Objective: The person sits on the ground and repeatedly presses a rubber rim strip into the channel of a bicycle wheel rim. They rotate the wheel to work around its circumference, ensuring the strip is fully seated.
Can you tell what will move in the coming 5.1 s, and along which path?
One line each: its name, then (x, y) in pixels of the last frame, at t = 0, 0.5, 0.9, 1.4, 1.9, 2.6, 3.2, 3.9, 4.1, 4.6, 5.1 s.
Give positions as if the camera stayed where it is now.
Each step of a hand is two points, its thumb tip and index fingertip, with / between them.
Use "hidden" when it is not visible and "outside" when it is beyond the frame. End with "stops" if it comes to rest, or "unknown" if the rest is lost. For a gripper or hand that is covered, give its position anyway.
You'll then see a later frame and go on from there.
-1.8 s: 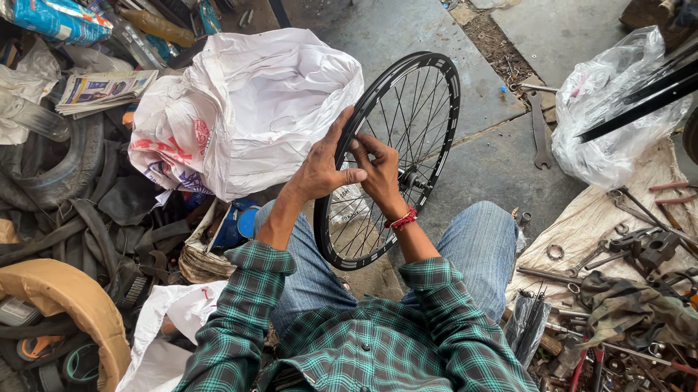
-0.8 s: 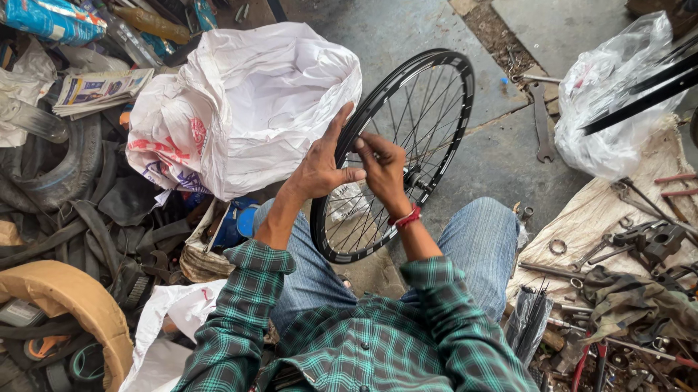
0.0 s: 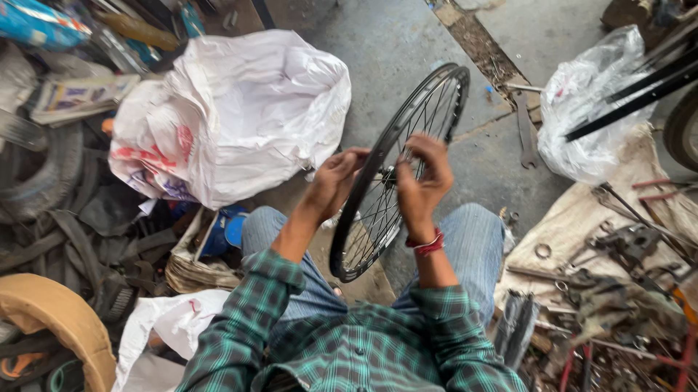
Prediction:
black spoked bicycle wheel: (397, 172) (413, 185) (414, 185) (414, 183) (412, 183) (409, 186) (411, 185) stops
left hand: (352, 151)/(375, 148) (414, 167)/(414, 158) (414, 164)/(417, 148) (418, 158)/(417, 147) (417, 163)/(421, 147) (405, 177)/(409, 157) (414, 166)/(416, 156) (407, 175)/(409, 154) (414, 166)/(417, 159) (412, 168)/(414, 156) (417, 168)/(421, 161)
right hand: (402, 155)/(409, 139) (420, 133)/(424, 101) (428, 129)/(429, 100) (431, 132)/(426, 107) (429, 139)/(428, 111) (424, 146)/(423, 118) (424, 148)/(424, 119) (431, 146)/(427, 119) stops

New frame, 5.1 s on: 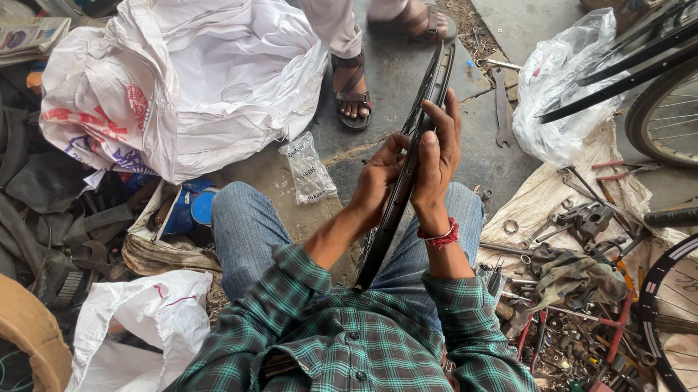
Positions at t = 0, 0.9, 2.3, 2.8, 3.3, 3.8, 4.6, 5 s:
black spoked bicycle wheel: (405, 167) (403, 170) (378, 169) (374, 165) (374, 167) (373, 164) (380, 165) (383, 165)
left hand: (409, 154)/(413, 147) (400, 155)/(407, 140) (356, 173)/(372, 109) (355, 161)/(364, 101) (376, 172)/(359, 94) (343, 116)/(348, 94) (353, 116)/(360, 98) (355, 120)/(359, 98)
right hand: (431, 136)/(426, 104) (430, 136)/(427, 106) (372, 129)/(369, 117) (366, 119)/(364, 111) (368, 119)/(368, 107) (351, 127)/(352, 124) (358, 131)/(365, 125) (362, 132)/(368, 130)

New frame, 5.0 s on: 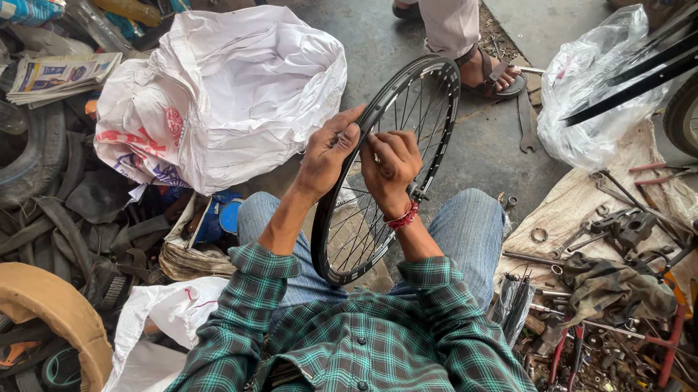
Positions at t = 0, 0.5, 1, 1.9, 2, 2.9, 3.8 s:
right hand: (365, 139)/(370, 137) (369, 135)/(374, 133) (367, 143)/(374, 133) (367, 145)/(368, 138) (369, 144)/(367, 141) (369, 142)/(372, 136) (351, 162)/(355, 155)

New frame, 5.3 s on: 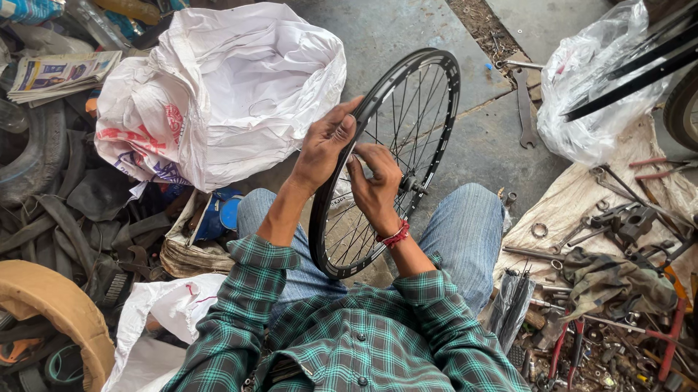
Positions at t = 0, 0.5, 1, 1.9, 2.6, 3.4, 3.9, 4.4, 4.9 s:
left hand: (354, 122)/(365, 101) (353, 121)/(365, 102) (370, 138)/(369, 104) (342, 120)/(360, 102) (347, 116)/(360, 105) stops
right hand: (350, 158)/(354, 148) (351, 155)/(353, 153) (372, 118)/(372, 110) (366, 109)/(370, 106) (356, 130)/(357, 127) (355, 132)/(358, 127) (357, 127)/(363, 127) (359, 135)/(368, 129) (358, 130)/(362, 125)

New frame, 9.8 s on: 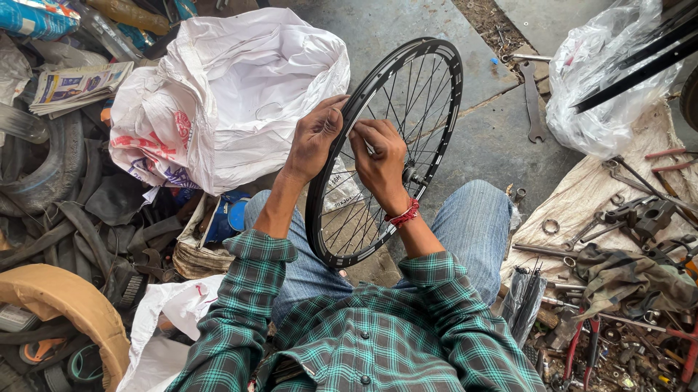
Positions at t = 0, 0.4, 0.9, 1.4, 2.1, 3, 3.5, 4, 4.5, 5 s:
black spoked bicycle wheel: (386, 154) (387, 153) (381, 151) (381, 151) (383, 150) (382, 150) (376, 164) (380, 158) (384, 172) (393, 176)
left hand: (339, 116)/(356, 107) (339, 117)/(358, 106) (333, 117)/(349, 104) (334, 115)/(350, 104) (333, 113)/(352, 112) (340, 118)/(350, 99) (343, 179)/(344, 122) (345, 179)/(344, 124) (361, 153)/(364, 122) (376, 155)/(381, 125)
right hand: (352, 132)/(354, 128) (350, 137)/(364, 129) (335, 156)/(335, 143) (336, 156)/(336, 148) (335, 153)/(334, 150) (338, 155)/(338, 148) (357, 135)/(371, 112) (359, 141)/(375, 106) (369, 162)/(385, 139) (373, 164)/(384, 163)

